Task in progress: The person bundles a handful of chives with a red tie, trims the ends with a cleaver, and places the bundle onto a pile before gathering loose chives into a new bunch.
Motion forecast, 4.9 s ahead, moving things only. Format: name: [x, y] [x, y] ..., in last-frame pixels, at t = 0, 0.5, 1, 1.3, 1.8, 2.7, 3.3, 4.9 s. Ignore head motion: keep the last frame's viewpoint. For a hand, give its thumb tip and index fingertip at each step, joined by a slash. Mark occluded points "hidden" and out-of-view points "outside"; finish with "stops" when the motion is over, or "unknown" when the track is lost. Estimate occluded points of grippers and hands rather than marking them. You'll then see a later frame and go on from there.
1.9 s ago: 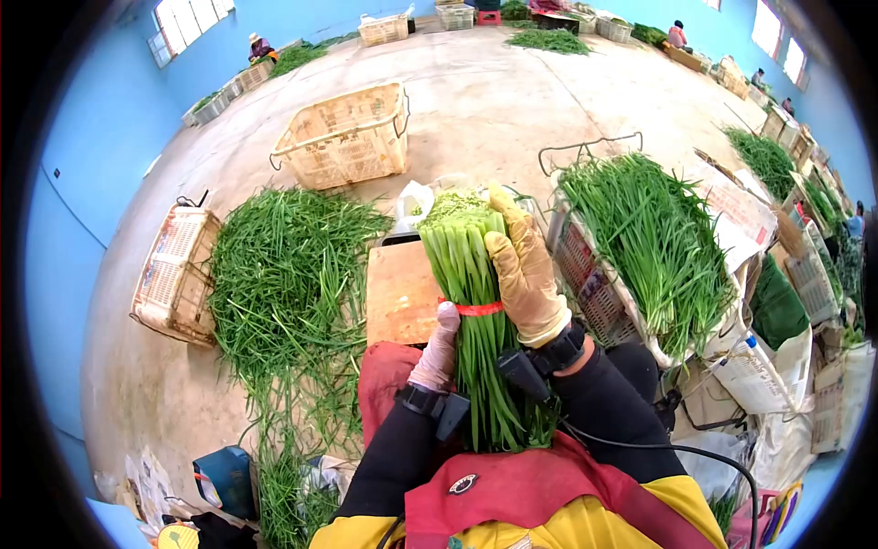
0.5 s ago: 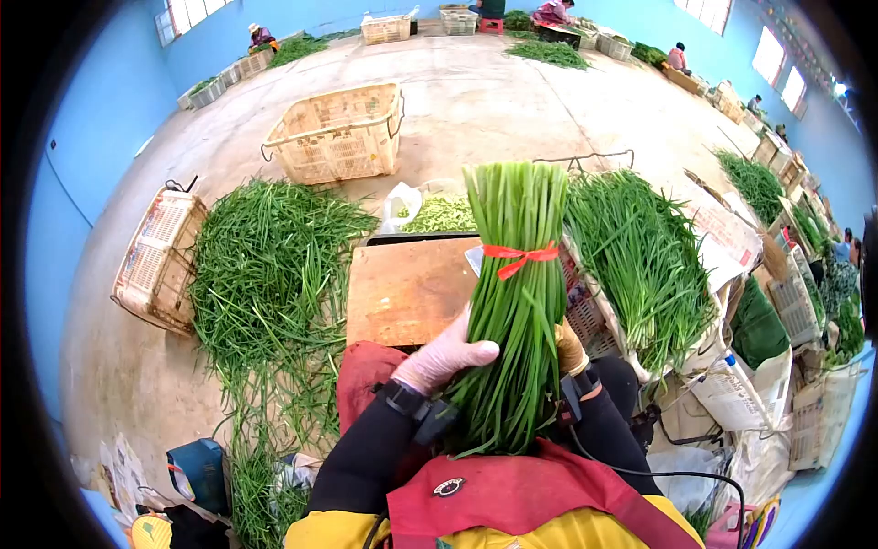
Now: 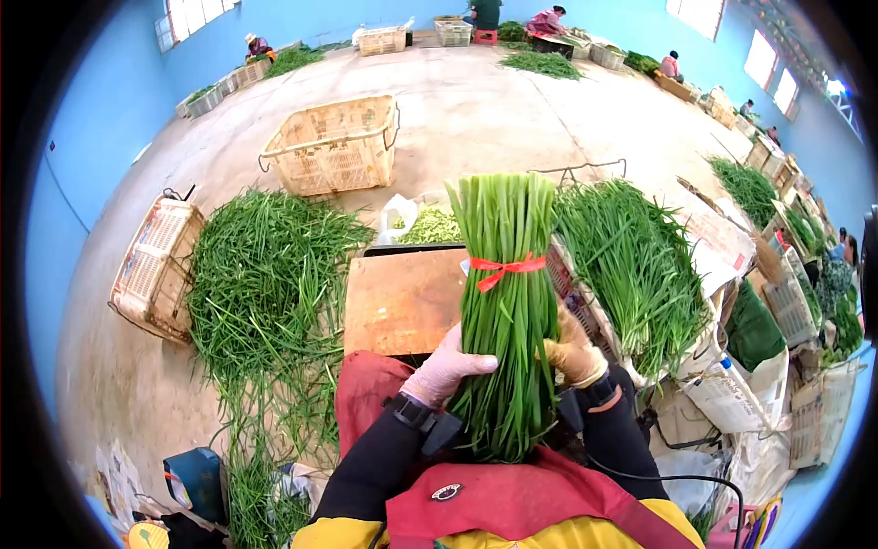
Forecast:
chive bundle with red tie: [506, 316] [524, 330] [531, 333] [537, 338] [515, 309] [533, 315] [461, 208] [367, 309]
cleaver with black handle: [465, 266] [465, 266] [465, 266] [465, 266] [465, 266] [465, 266] [465, 266] [440, 290]
left hand: [497, 359]/[503, 311] [510, 377]/[515, 320] [507, 381]/[521, 330] [509, 394]/[524, 341] [508, 354]/[502, 294] [521, 366]/[510, 291] [447, 265]/[422, 182] [369, 326]/[374, 282]
right hand: [539, 347]/[533, 285] [568, 227]/[562, 183] [580, 230]/[578, 215] [587, 216]/[583, 212] [632, 188]/[608, 181] [597, 195]/[589, 199] [637, 194]/[620, 187] [451, 317]/[450, 305]

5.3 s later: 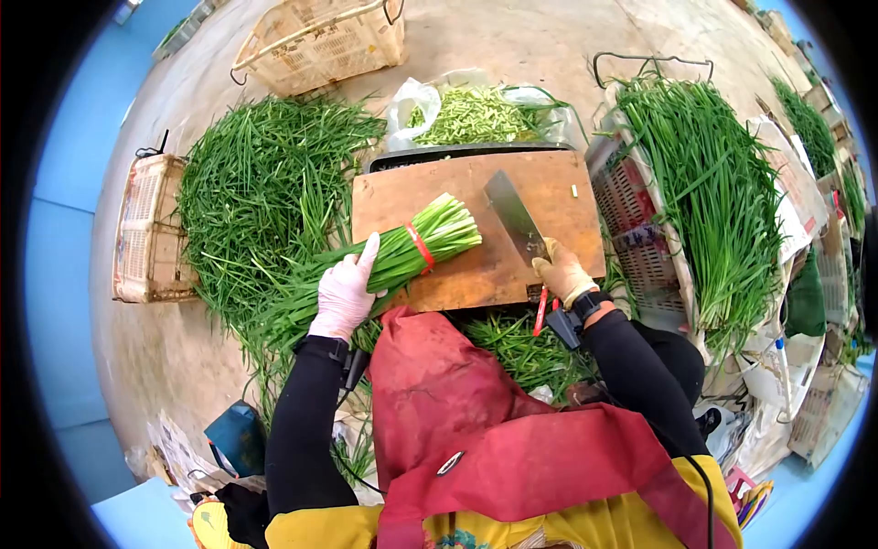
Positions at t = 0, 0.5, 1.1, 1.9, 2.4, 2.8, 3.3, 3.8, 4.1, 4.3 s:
chive bundle with red tie: [373, 268] [323, 312] [290, 374] [730, 463] [700, 508] [702, 527] hidden hidden hidden hidden
cleaver with black handle: [521, 231] [546, 177] [529, 240] stops
loose red tie: [540, 310] [540, 310] [540, 310] hidden hidden hidden hidden [545, 310] [582, 352] hidden
left hand: [379, 288]/[375, 230] [318, 340]/[297, 283] [268, 391]/[227, 333] [663, 494]/[695, 468] [691, 477]/[718, 444] [679, 467]/[702, 428] [647, 413]/[655, 372] [546, 329]/[515, 327] [570, 334]/[568, 355] [586, 356]/[581, 384]
right hand: [535, 259]/[536, 241] [559, 200]/[561, 185] [442, 409]/[452, 311] [738, 504]/[743, 494] [702, 543]/[692, 541] [667, 496]/[663, 494] [694, 474]/[696, 469] [722, 410]/[721, 392] [605, 364]/[590, 342] [591, 359]/[577, 344]

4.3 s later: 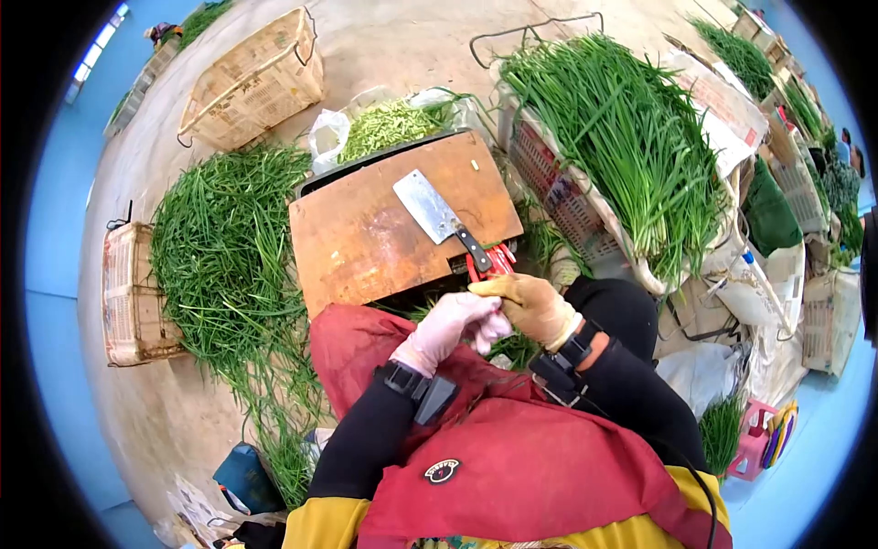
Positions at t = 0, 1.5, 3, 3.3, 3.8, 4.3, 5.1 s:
bunch of loose chives: hidden hidden [648, 185] [648, 173] [665, 171] [653, 169] [645, 166]
left hand: [490, 295]/[495, 325] [369, 229]/[365, 244] [646, 198]/[633, 200] [661, 195]/[630, 196] [674, 185]/[654, 186] [652, 180]/[653, 183] [644, 169]/[648, 180]
right hand: [501, 300]/[477, 286] [432, 258]/[430, 240] [666, 212]/[684, 192] [648, 225]/[669, 218] [673, 220]/[680, 198] [710, 240]/[697, 240] [684, 229]/[693, 217]

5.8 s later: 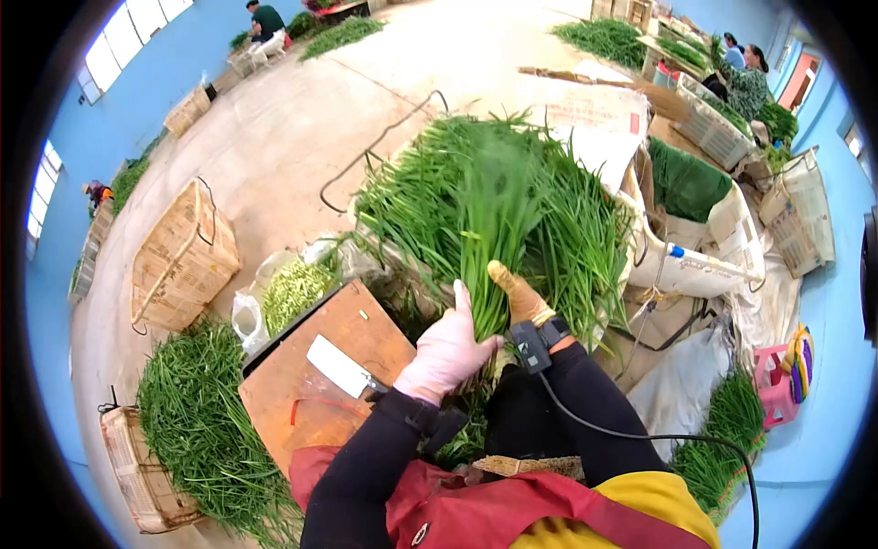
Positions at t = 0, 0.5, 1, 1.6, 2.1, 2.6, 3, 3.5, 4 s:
bunch of loose chives: [491, 247] [487, 284] [463, 336] [406, 457] [397, 509] [372, 545] [357, 548] outside [357, 543]
left hand: [496, 339]/[450, 280] [480, 425]/[424, 331] [465, 486]/[461, 415] outside/[390, 449] [346, 502]/[362, 483] [239, 512]/[254, 480] [227, 519]/[242, 491] [237, 504]/[252, 474] [200, 513]/[206, 496]
right hand: [493, 260]/[471, 259] [482, 313]/[463, 303] [491, 388]/[425, 363] [550, 510]/[478, 451] [484, 546]/[443, 489] outside/[393, 511] outside/[394, 529] outside/[404, 548] [418, 546]/[394, 519]

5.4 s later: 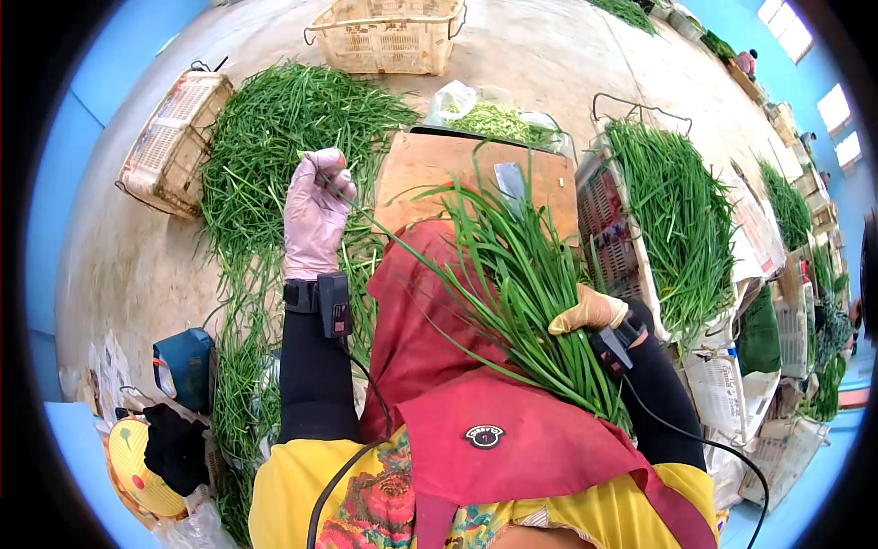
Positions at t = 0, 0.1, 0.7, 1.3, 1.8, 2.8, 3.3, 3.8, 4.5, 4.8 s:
bunch of loose chives: [538, 299] [537, 301] [545, 296] [567, 292] [575, 293] [557, 292] [570, 294] [569, 293] [564, 305] [564, 305]
single chive stalk: [439, 272] [436, 279] [421, 290] [390, 298] [355, 284] hidden hidden hidden hidden hidden
single chive stalk: hidden hidden hidden hidden hidden [452, 197] [381, 202] hidden hidden hidden
left hand: [301, 158]/[321, 152] [290, 166]/[312, 159] [250, 185]/[264, 175] [176, 220]/[183, 224] [358, 172]/[375, 173] [367, 108]/[379, 111] [151, 137]/[164, 128] [475, 198]/[490, 181] [491, 229]/[499, 220] [513, 214]/[526, 199]
right hand: [553, 329]/[527, 291] [550, 332]/[525, 293] [555, 327]/[537, 289] [566, 314]/[554, 285] [585, 332]/[567, 283] [573, 344]/[554, 302] [584, 340]/[563, 298] [580, 340]/[562, 298] [575, 341]/[554, 297] [574, 338]/[553, 294]

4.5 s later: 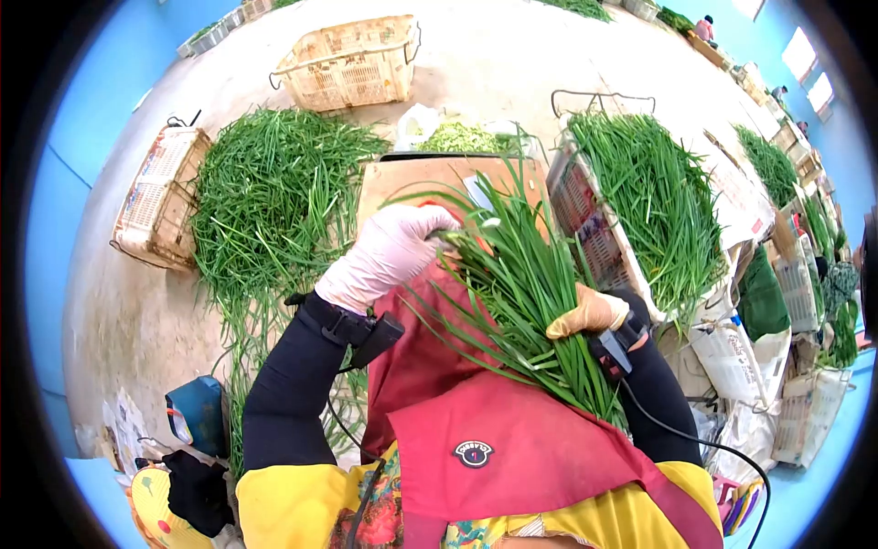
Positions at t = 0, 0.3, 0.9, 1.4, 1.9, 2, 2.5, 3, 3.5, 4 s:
bunch of loose chives: [535, 302] [535, 302] [538, 302] [534, 296] [531, 305] [525, 306] [523, 303] [518, 312] [527, 305] [532, 290]
single chive stalk: hidden hidden hidden hidden hidden hidden [446, 227] [376, 241] [308, 264] hidden
left hand: [449, 240]/[455, 231] [465, 223]/[475, 207] [478, 198]/[485, 183] [402, 173]/[413, 157] [415, 180]/[425, 181] [426, 166]/[436, 170] [365, 128]/[379, 143] [211, 114]/[231, 112] [92, 167]/[106, 150] [245, 174]/[235, 158]

